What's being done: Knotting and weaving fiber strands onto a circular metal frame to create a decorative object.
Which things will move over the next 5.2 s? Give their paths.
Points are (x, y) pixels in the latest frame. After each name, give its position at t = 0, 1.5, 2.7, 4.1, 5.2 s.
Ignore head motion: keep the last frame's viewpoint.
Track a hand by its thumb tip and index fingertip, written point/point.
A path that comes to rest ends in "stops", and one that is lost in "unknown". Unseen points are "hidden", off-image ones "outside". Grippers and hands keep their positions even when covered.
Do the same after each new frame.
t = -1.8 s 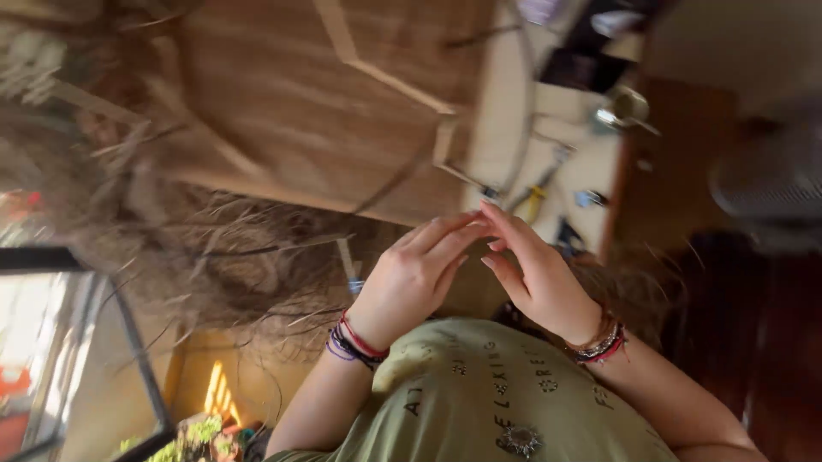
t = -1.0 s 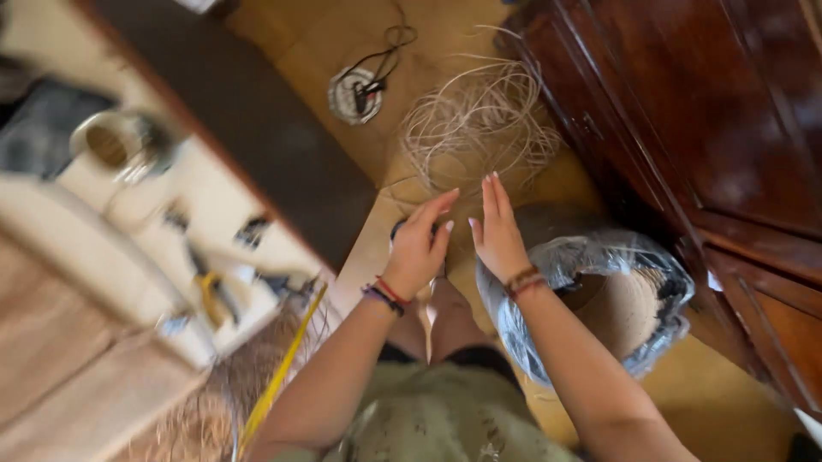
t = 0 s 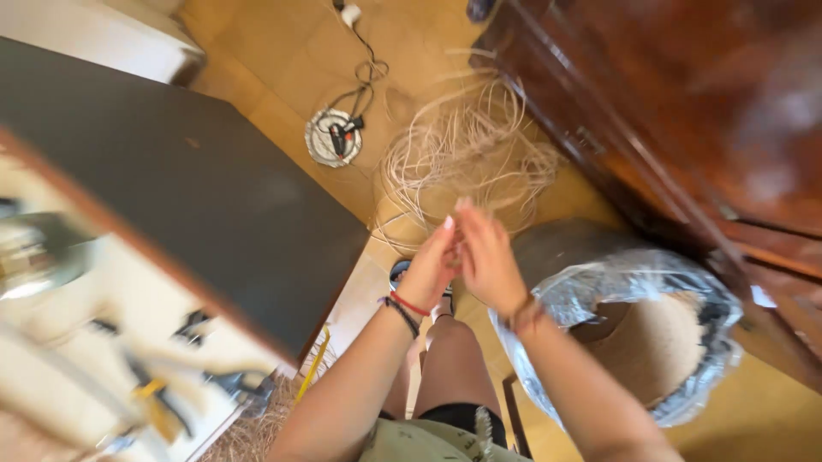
long tan fiber strand: hidden (123, 283) (389, 376) outside outside
left hand: (452, 218)/(465, 214) outside outside/(518, 449) outside outside
right hand: (464, 243)/(455, 211) (463, 380)/(463, 353) (410, 425)/outside outside (413, 457)/(430, 445)

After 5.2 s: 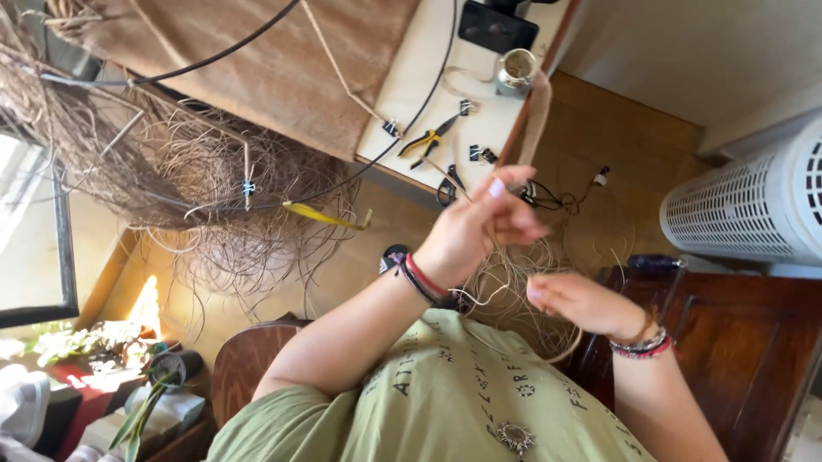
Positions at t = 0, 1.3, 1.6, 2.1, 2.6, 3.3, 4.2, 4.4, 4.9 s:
long tan fiber strand: (495, 237) (335, 191) (345, 202) (366, 202) (363, 200) (341, 201) (347, 221) (342, 228) (337, 237)
left hand: (496, 185)/(526, 169) (297, 137)/(350, 116) (330, 164)/(372, 172) (284, 206)/(288, 185) (270, 232)/(280, 197) (195, 223)/(236, 215) (284, 244)/(268, 164) (323, 239)/(321, 231) (313, 264)/(300, 180)
right hand: (535, 289)/(521, 299) (372, 203)/(363, 209) (367, 215)/(356, 236) (434, 225)/(430, 236) (432, 213)/(423, 215) (460, 213)/(453, 220) (372, 226)/(371, 229) (354, 232)/(355, 231) (346, 240)/(352, 240)

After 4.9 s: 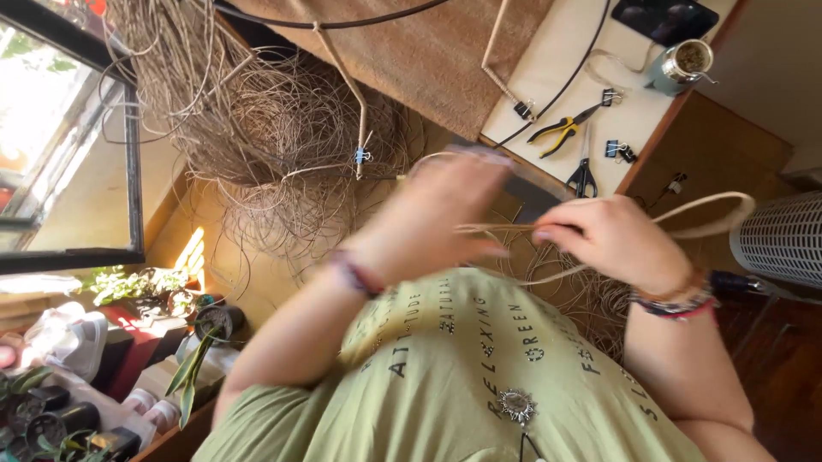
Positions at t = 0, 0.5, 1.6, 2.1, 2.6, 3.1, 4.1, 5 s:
long tan fiber strand: (520, 227) (472, 194) (401, 155) (312, 80) (305, 87) (311, 71) outside outside
left hand: (504, 256)/(507, 162) (327, 179)/(317, 190) (399, 165)/(375, 165) (211, 91)/(218, 111) (188, 51)/(202, 71) (185, 27)/(200, 53) outside outside
right hand: (538, 233)/(534, 233) (598, 212)/(584, 221) (411, 152)/(420, 168) (409, 69)/(401, 77) (400, 120)/(403, 126) (422, 110)/(420, 122) outside outside

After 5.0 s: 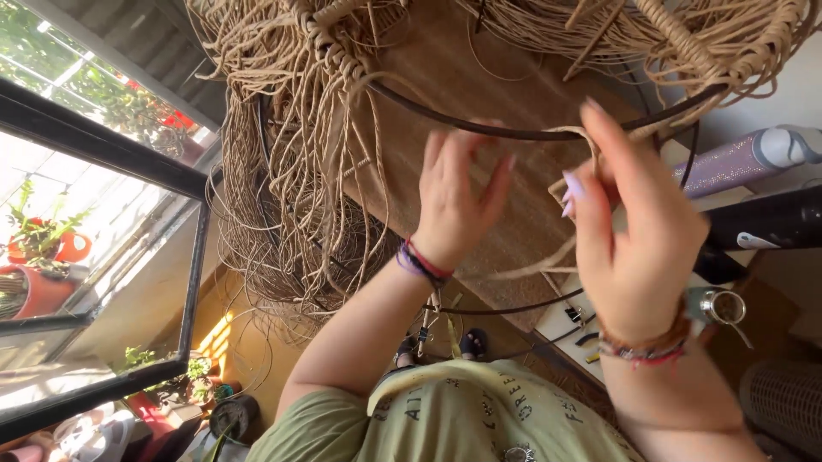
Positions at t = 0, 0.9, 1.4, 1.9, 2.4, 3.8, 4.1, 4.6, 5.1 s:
long tan fiber strand: (565, 131) (600, 206) (595, 165) (599, 177) (569, 192) (517, 204) (512, 194) (515, 199) (507, 204)
left hand: (508, 154)/(495, 131) (561, 155)/(569, 132) (525, 170)/(574, 129) (575, 163)/(593, 128) (556, 232)/(551, 229) (421, 265)/(418, 264) (463, 241)/(467, 232) (426, 265)/(429, 261) (392, 290)/(393, 293)
right hand: (591, 166)/(588, 118) (582, 229)/(606, 202) (586, 208)/(578, 185) (589, 207)/(572, 192) (578, 231)/(554, 235) (530, 210)/(526, 214) (532, 211)/(525, 214) (534, 213)/(525, 220) (522, 220)/(512, 227)

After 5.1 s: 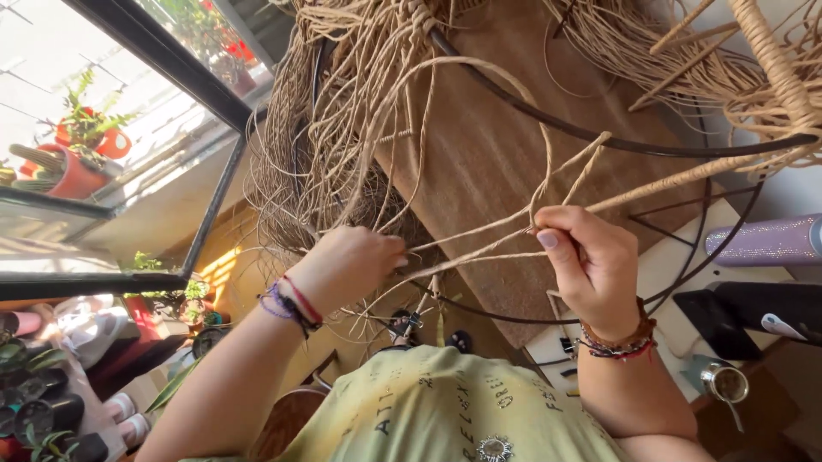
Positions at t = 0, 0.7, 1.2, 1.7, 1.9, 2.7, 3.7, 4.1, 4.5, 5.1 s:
long tan fiber strand: (534, 209) (540, 198) (537, 210) (540, 217) (543, 208) (527, 209) (520, 220) (532, 214) (562, 183) (562, 150)
left hand: (397, 263)/(397, 266) (516, 225)/(523, 218) (433, 249)/(434, 253) (379, 263)/(369, 266) (516, 240)/(527, 227) (410, 234)/(394, 250) (396, 248)/(377, 238) (503, 218)/(497, 247) (478, 149)/(475, 199) (469, 93)/(469, 155)
right hand: (545, 227)/(533, 232) (545, 226)/(531, 233) (547, 225)/(539, 235) (549, 232)/(538, 245) (541, 234)/(538, 250) (528, 223)/(526, 234) (517, 227)/(518, 238) (546, 229)/(571, 194) (623, 181)/(629, 189) (601, 219)/(581, 216)

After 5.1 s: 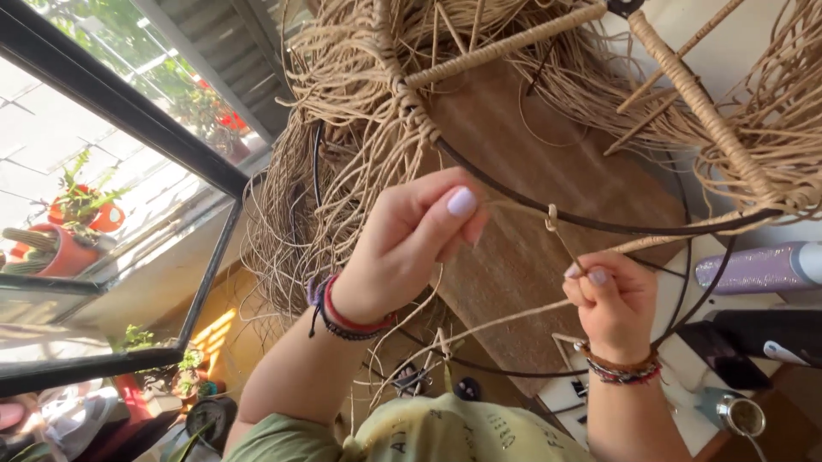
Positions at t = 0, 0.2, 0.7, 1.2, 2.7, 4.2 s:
long tan fiber strand: (550, 218) (529, 214) (525, 200) (539, 211) (407, 230) hidden
left hand: (466, 193)/(470, 239) (437, 238)/(465, 280) (496, 225)/(479, 232) (470, 166)/(494, 213) (254, 268)/(259, 267) outside
right hand: (592, 271)/(573, 269) (571, 269)/(536, 270) (554, 259)/(556, 295) (558, 270)/(559, 308) (442, 261)/(457, 222) outside

